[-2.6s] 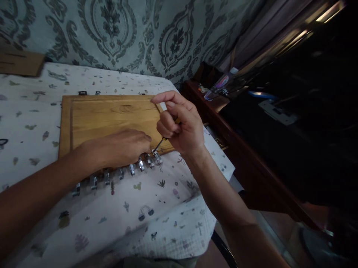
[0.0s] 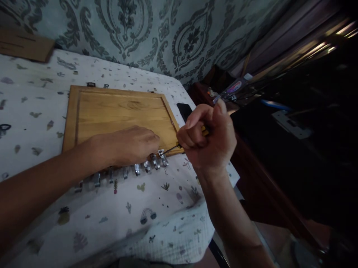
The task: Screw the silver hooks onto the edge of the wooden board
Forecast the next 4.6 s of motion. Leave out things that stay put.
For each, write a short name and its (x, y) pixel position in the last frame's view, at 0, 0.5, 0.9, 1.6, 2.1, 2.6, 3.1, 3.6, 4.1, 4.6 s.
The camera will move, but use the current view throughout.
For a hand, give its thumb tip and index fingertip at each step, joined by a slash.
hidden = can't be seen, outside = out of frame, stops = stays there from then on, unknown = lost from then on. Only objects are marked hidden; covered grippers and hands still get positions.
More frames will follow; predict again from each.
right hand: (215, 93)/(191, 128) (244, 100)/(198, 130) (211, 98)/(184, 118) (200, 98)/(187, 89) (218, 98)/(200, 103) (232, 96)/(227, 95) (225, 96)/(210, 102) (227, 96)/(208, 104) (205, 100)/(194, 103) (223, 93)/(210, 101)

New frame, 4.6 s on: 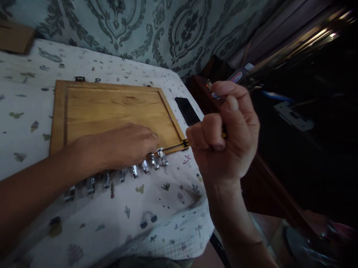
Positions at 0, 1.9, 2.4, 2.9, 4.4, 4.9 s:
yellow and black screwdriver: (193, 141) (180, 137) (184, 132) (183, 133) (182, 134) (188, 136)
right hand: (232, 82)/(215, 93) (207, 77)/(203, 140) (209, 78)/(186, 121) (202, 82)/(182, 89) (211, 79)/(198, 126) (254, 86)/(205, 134)

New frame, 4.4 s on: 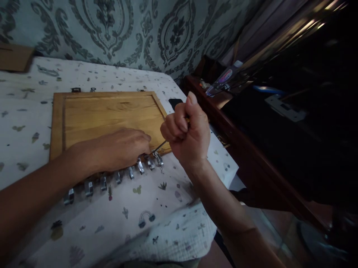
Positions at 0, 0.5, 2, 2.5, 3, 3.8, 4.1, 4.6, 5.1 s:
yellow and black screwdriver: (173, 134) (179, 136) hidden (135, 197) (143, 192) stops
right hand: (187, 83)/(184, 126) (224, 86)/(191, 132) (154, 189)/(163, 199) (114, 221)/(123, 200) (169, 155)/(162, 142) (168, 156)/(158, 136) (168, 155)/(154, 139) stops

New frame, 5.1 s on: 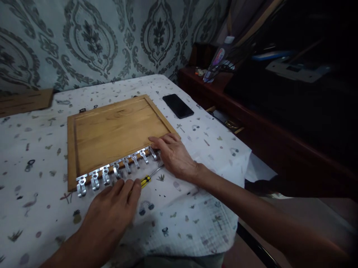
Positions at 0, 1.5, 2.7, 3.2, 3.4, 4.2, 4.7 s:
yellow and black screwdriver: (144, 182) (144, 182) hidden (116, 115) (129, 113) (146, 123) (148, 125)
left hand: (126, 195)/(137, 183) (144, 161)/(142, 154) unknown
right hand: (163, 149)/(148, 139) (153, 157)/(148, 145) stops

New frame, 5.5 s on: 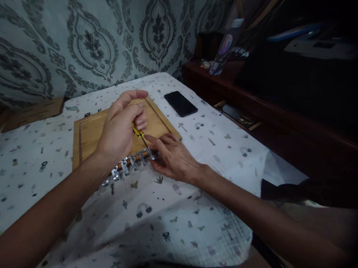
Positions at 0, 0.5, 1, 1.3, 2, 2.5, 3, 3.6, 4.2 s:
left hand: (142, 109)/(146, 98) (150, 98)/(154, 99) (151, 103)/(155, 102) (155, 101)/(159, 103) (150, 100)/(155, 108) (157, 97)/(161, 106) (145, 91)/(150, 106) (152, 101)/(156, 108) (157, 83)/(160, 107)

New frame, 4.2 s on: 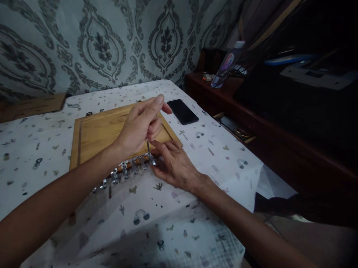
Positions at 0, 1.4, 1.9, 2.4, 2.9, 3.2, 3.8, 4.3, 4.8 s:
yellow and black screwdriver: (147, 134) (147, 131) (150, 132) (148, 133) (146, 130) (148, 130) (147, 130) (147, 131) (136, 123)
left hand: (168, 92)/(168, 114) (164, 95)/(166, 111) (171, 100)/(172, 113) (168, 112)/(174, 114) (163, 98)/(163, 110) (169, 91)/(165, 111) (164, 97)/(164, 110) (164, 100)/(163, 110) (150, 79)/(153, 93)

